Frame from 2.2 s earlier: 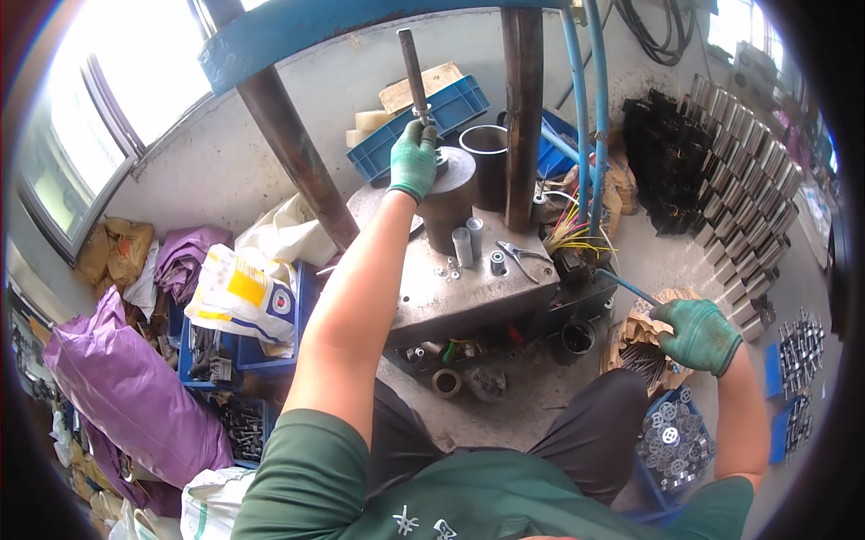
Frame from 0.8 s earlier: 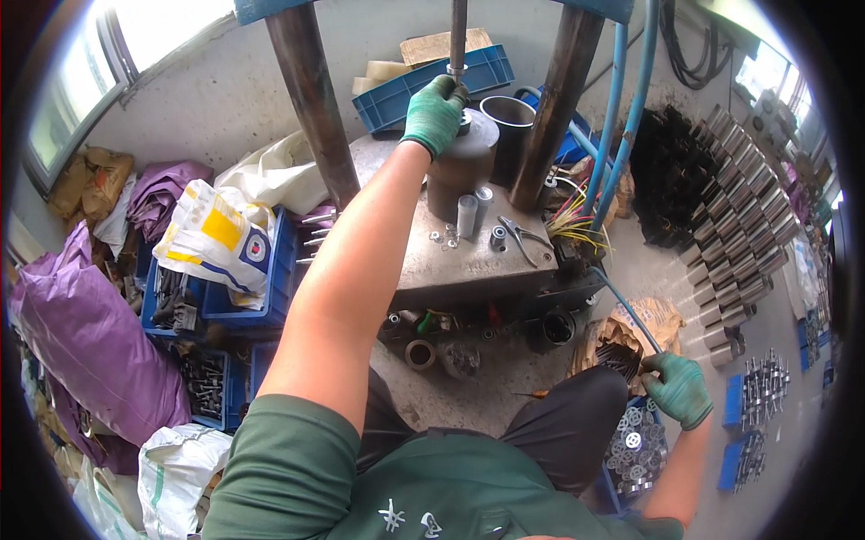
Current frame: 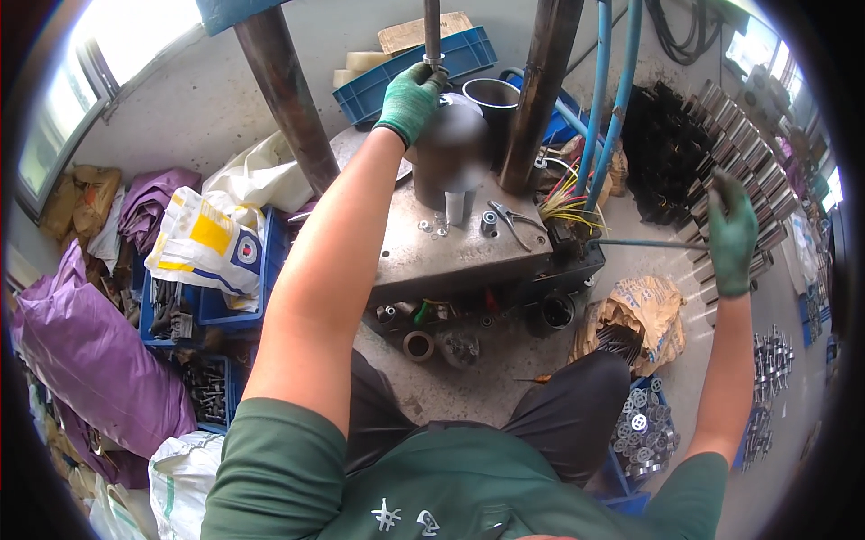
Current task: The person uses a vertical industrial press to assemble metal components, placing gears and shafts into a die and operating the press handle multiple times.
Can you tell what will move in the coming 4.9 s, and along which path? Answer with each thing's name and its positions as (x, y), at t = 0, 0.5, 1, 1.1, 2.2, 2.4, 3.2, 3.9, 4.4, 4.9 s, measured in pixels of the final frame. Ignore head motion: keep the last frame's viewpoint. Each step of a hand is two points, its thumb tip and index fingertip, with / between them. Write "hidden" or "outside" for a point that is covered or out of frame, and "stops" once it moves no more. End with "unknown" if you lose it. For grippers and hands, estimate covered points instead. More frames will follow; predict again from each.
blue press lever with ball knob: (655, 244) (633, 281) (630, 290) (630, 292) (630, 291) (630, 292) (639, 279) (646, 217) (650, 264) (655, 285)
steel pressing tube: (432, 27) (433, 32) (433, 33) (434, 34) (435, 43) (434, 43) (436, 44) (452, 37) (478, 230) (475, 245)
steel shaft: (435, 70) (434, 70) (436, 70) (437, 70) (438, 87) (439, 88) (441, 90) (468, 208) (486, 309) (491, 300)
round metal gear with holes: (444, 105) (444, 105) (444, 105) (444, 105) (444, 105) (444, 105) (444, 105) (476, 241) (492, 330) (497, 313)
left hand: (446, 74)/(447, 74) (444, 73)/(442, 73) (447, 71)/(446, 74) (447, 69)/(447, 74) (436, 70)/(442, 74) (436, 71)/(442, 75) (441, 69)/(443, 71) (453, 83)/(450, 70) (488, 267)/(501, 281) (487, 274)/(499, 280)
right hand: (714, 195)/(718, 172) (675, 329)/(669, 308) (661, 356)/(654, 343) (658, 361)/(652, 351) (657, 359)/(652, 351) (659, 362)/(652, 353) (686, 302)/(681, 287) (682, 134)/(685, 131) (702, 239)/(703, 228) (580, 300)/(580, 282)

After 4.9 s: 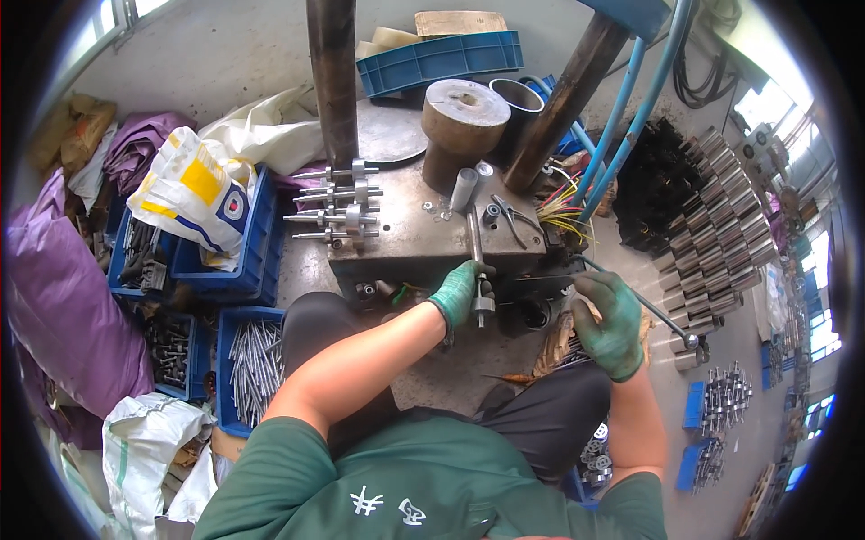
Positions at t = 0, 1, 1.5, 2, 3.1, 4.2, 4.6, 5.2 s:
steel shaft: (480, 290) (327, 259) stops
round metal gear with holes: (482, 305) (347, 255) (354, 258) stops
left hand: (479, 265)/(490, 272) (304, 251)/(318, 254) (312, 248)/(322, 248) (359, 288)/(380, 269) (457, 233)/(494, 225) (481, 222)/(486, 219) (447, 237)/(449, 235) (277, 240)/(287, 235)
right hand: (577, 298)/(582, 281) (500, 278)/(497, 266) (496, 281)/(493, 270) (484, 283)/(478, 270) (491, 281)/(460, 294) (459, 320)/(446, 326) (446, 329)/(440, 335) (511, 237)/(506, 230)

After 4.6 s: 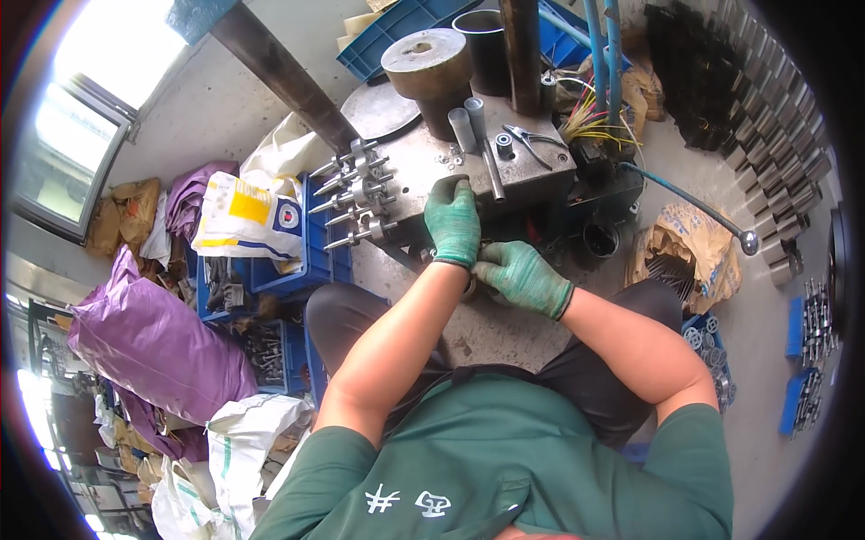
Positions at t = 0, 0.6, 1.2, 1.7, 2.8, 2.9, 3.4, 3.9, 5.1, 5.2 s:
steel shaft: hidden hidden hidden hidden (529, 205) (524, 208) (523, 211) (556, 165) (738, 368) (736, 367)
left hand: (463, 182)/(467, 179) (302, 234)/(310, 227) (357, 358)/(347, 359) (359, 342)/(355, 346) (516, 233)/(525, 241) (516, 234)/(525, 240) (515, 235)/(525, 235) (509, 246)/(517, 237) (503, 294)/(505, 287) (502, 294)/(505, 287)
right hand: (473, 273)/(474, 280) (527, 162)/(522, 157) (538, 141)/(531, 126) (582, 193)/(576, 179) (545, 190)/(537, 165) (543, 187)/(538, 163) (532, 177)/(518, 179) (551, 197)/(545, 177) (714, 358)/(714, 357) (713, 356)/(713, 356)

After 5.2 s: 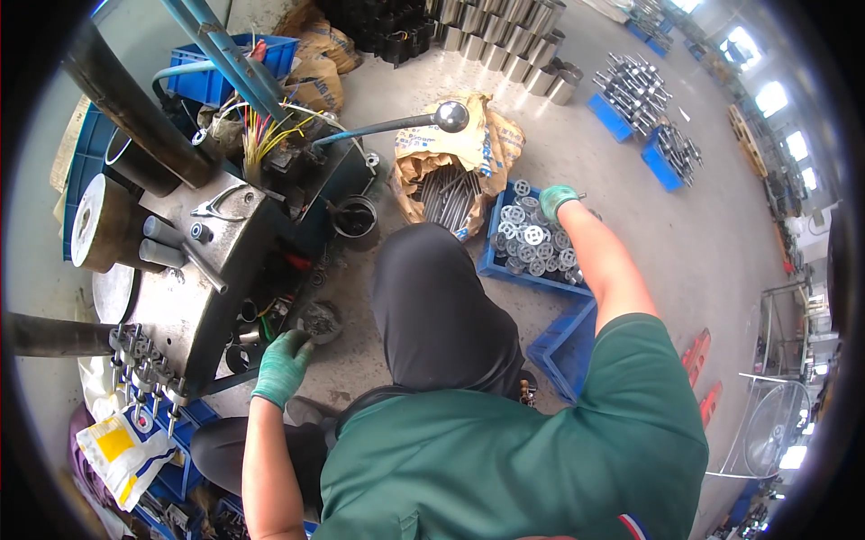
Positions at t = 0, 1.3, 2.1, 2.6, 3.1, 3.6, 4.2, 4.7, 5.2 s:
steel shaft: (578, 197) hidden hidden hidden hidden (301, 385) (310, 360) hidden hidden
round metal gear with holes: hidden hidden hidden (311, 333) (295, 342) (280, 352) (275, 336) (308, 335) (314, 306)
round metal gear with holes: hidden hidden (596, 227) (275, 395) (286, 406) (237, 376) (238, 349) (268, 364) (279, 348)
pair of round metal gears with holes: hidden hidden (586, 199) (246, 357) (269, 363) (240, 370) (219, 358) (214, 365) (214, 365)
left hand: (310, 346)/(308, 336) (318, 351)/(313, 340) (330, 351)/(327, 334) (283, 340)/(279, 298) (296, 334)/(297, 336) (219, 343)/(247, 331) (212, 362)/(228, 346) (302, 355)/(295, 333) (309, 317)/(302, 330)
right hand: (547, 208)/(547, 207) (539, 216)/(553, 221) (607, 232)/(591, 240) (327, 360)/(326, 340) (316, 389)/(309, 369) (276, 310)/(286, 353) (267, 293)/(277, 333) (323, 362)/(305, 330) (317, 327)/(319, 295)

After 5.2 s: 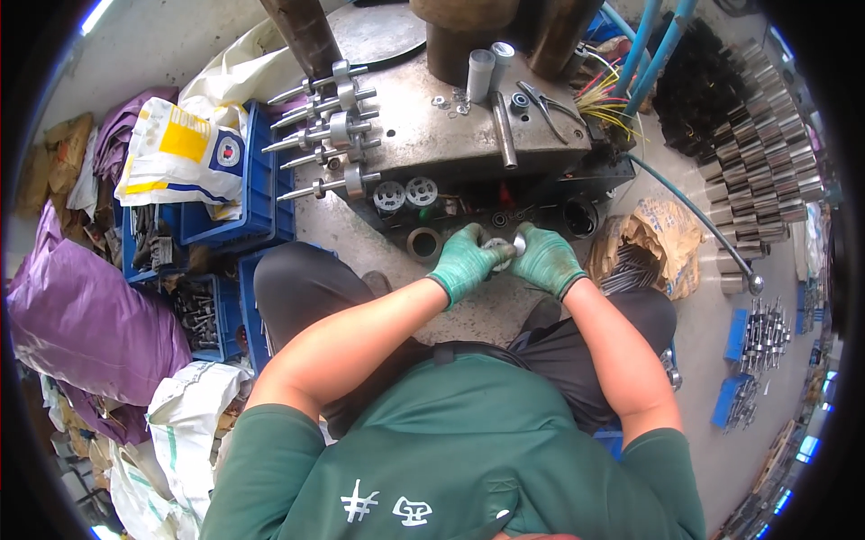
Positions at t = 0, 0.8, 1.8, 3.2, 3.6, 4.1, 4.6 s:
blue press lever with ball knob: (697, 209) (697, 209) (697, 209) (697, 209) (690, 202) (684, 140) (687, 150)
steel pressing tube: (504, 132) (504, 132) (504, 132) (507, 131) (493, 65) outside outside
steel shaft: hidden (548, 247) (528, 212) (527, 200) (507, 161) outside outside
round metal gear with holes: (519, 246) (554, 193) outside outside stops
round metal gear with holes: (497, 252) (473, 192) stops
left hand: (519, 252)/(492, 251) (473, 196)/(478, 198) (539, 230)/(542, 229) (534, 198)/(519, 168) (518, 167)/(507, 123) outside outside
right hand: (503, 261)/(522, 241) (555, 204)/(552, 183) (538, 3)/outside (689, 157)/(680, 141) (737, 241)/(743, 223) (737, 73)/(740, 77) (744, 104)/(743, 106)

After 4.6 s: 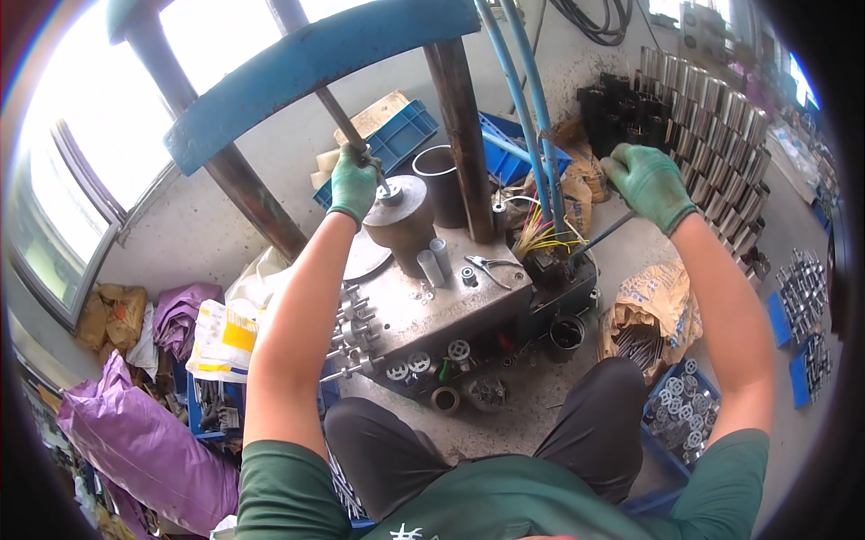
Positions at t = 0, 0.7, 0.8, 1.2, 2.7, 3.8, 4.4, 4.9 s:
blue press lever with ball knob: (605, 232) (601, 274) (604, 278) (614, 300) (617, 238) (614, 298) stops
steel pressing tube: (338, 116) (358, 114) (354, 114) (362, 111) (371, 119) (375, 132) stops
steel shaft: (374, 171) (381, 165) (374, 161) (382, 159) (388, 176) stops
left hand: (374, 164)/(369, 145) (388, 166)/(374, 150) (384, 167)/(378, 163) (388, 163)/(388, 164) (372, 160)/(371, 160) (381, 162)/(387, 157) stops
right hand: (611, 164)/(616, 163) (639, 315)/(630, 293) (643, 330)/(635, 315) (643, 365)/(654, 363) (643, 162)/(639, 144) (648, 359)/(653, 357) (656, 347)/(652, 342) (659, 347)/(651, 344)

